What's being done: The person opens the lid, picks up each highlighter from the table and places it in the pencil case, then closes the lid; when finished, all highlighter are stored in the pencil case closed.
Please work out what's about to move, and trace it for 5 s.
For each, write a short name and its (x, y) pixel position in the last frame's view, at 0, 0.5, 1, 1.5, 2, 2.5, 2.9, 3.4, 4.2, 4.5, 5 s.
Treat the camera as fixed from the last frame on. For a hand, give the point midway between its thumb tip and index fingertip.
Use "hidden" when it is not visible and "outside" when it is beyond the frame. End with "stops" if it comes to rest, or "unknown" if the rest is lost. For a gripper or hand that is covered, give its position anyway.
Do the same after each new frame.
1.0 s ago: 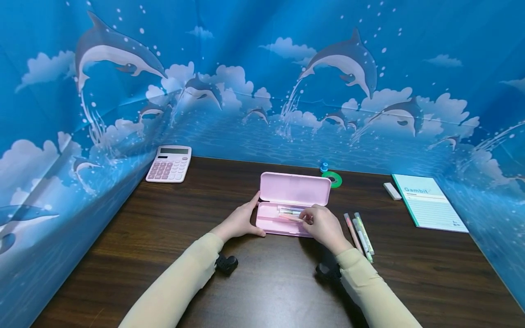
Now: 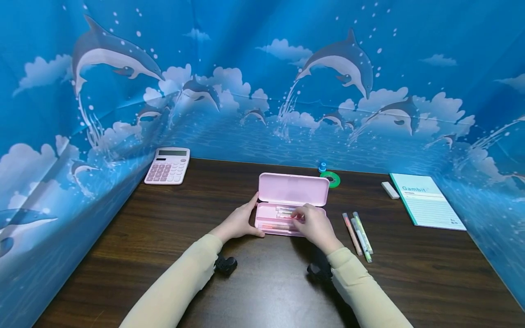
yellow highlighter: (363, 232) (363, 232) (363, 232) (363, 232) (363, 232) (367, 231) (365, 228) (349, 224) (313, 221) (299, 223) (285, 224)
right hand: (287, 221) (310, 221) (334, 227) (356, 233) (362, 237) (366, 238) (366, 236) (351, 231) (315, 226) (302, 226) (285, 227)

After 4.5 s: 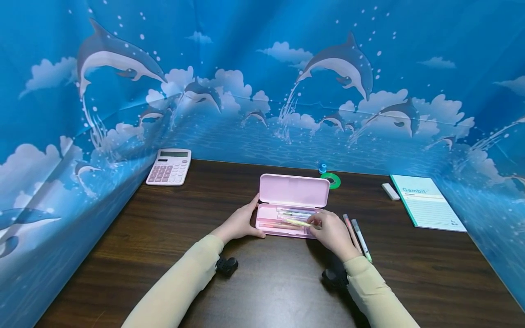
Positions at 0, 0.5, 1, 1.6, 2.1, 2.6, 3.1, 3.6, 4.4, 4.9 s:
yellow highlighter: (299, 223) (286, 224) (282, 230) stops
green and white highlighter with gray cap: (362, 241) (362, 241) (362, 241) (362, 241) (362, 241) (362, 241) (362, 241) (364, 242) (359, 229) (337, 223)
right hand: (303, 226) (286, 227) (285, 225) (306, 225) (333, 228) (354, 235) (359, 240) (360, 242) (357, 234) (338, 228)

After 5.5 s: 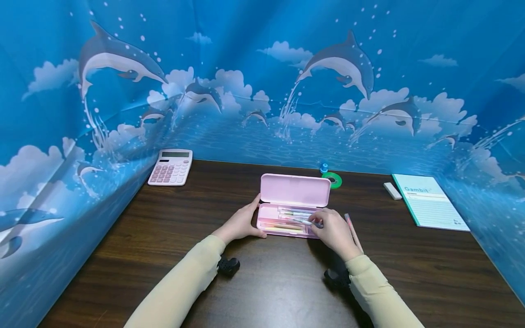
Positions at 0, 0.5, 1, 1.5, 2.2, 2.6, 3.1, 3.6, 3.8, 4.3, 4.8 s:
green and white highlighter with gray cap: (306, 222) (287, 225) stops
peach and pink highlighter with gray cap: (354, 234) (354, 234) (354, 234) (354, 234) (354, 234) (354, 234) (355, 236) (355, 235) (355, 234) (351, 228) (330, 221)
right hand: (304, 225) (284, 226) (281, 222) (300, 220) (339, 225) (351, 233) (353, 239) (353, 241) (354, 242) (353, 236) (332, 227)

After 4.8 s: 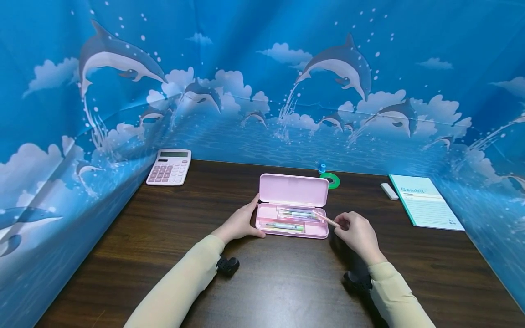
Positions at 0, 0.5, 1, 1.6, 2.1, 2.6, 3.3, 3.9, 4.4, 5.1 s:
pink pencil case: (293, 206) (293, 206) (293, 206) (293, 206) (293, 206) (293, 206) (293, 207) (294, 211) (294, 216) (293, 219)
peach and pink highlighter with gray cap: (328, 220) (295, 221) (281, 221) (281, 222) (281, 222) (281, 222) (281, 222) (281, 222) (281, 222) hidden
right hand: (331, 227) (298, 225) (281, 222) (300, 219) (320, 215) (319, 212) (318, 210) (323, 204) (327, 204) (317, 215)

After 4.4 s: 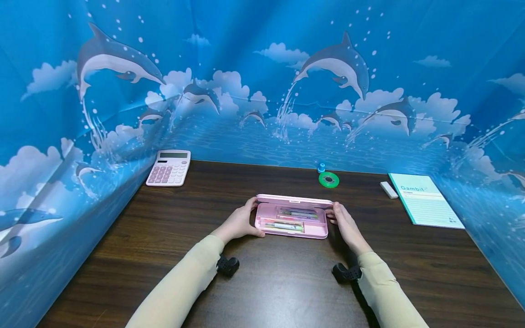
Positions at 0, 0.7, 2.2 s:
right hand: (325, 203) (316, 214) (314, 220)

